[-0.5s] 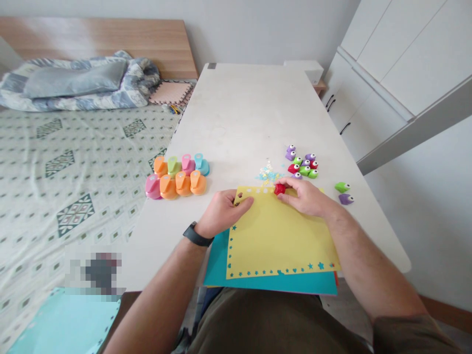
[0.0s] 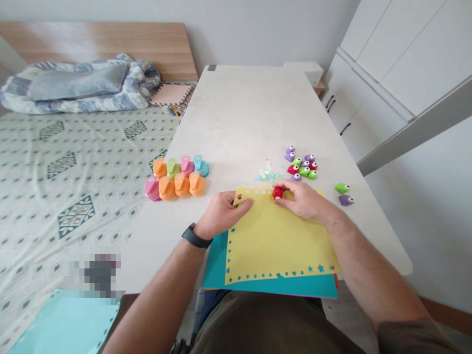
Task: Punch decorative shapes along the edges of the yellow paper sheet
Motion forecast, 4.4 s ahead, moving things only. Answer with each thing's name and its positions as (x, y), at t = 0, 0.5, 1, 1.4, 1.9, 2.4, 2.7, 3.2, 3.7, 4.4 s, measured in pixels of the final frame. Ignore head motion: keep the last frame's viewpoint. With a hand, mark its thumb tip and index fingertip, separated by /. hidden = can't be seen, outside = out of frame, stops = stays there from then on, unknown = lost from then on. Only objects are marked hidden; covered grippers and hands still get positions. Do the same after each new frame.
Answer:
left hand: (253, 203)/(247, 211) (255, 203)/(252, 208) (256, 204)/(254, 209) (256, 205)/(253, 210) (258, 206)/(253, 211) (235, 185)/(252, 203) (251, 180)/(262, 194) (288, 210)/(277, 188) (286, 211)/(277, 196) (287, 211)/(277, 197)
right hand: (277, 200)/(272, 189) (277, 199)/(272, 191) (278, 200)/(273, 193) (278, 202)/(273, 194) (278, 201)/(275, 196) (279, 200)/(276, 196) (280, 200)/(276, 194) (281, 202)/(275, 197) stops

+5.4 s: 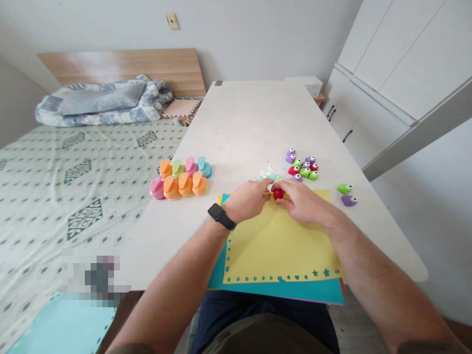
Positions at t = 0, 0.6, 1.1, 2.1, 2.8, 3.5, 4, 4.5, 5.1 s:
left hand: (270, 196)/(275, 186) (269, 195)/(275, 188) (269, 195)/(275, 187) (268, 195)/(276, 185) (283, 207)/(278, 191) (280, 204)/(277, 195) (281, 205)/(277, 195) (282, 207)/(277, 186) (272, 195)/(275, 185)

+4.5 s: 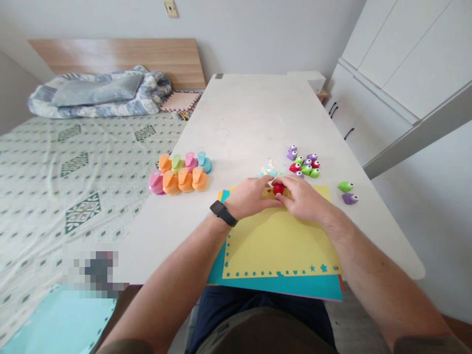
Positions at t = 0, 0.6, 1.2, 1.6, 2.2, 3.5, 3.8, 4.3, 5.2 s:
left hand: (283, 205)/(278, 183) (273, 192)/(276, 182) (272, 191)/(275, 181) stops

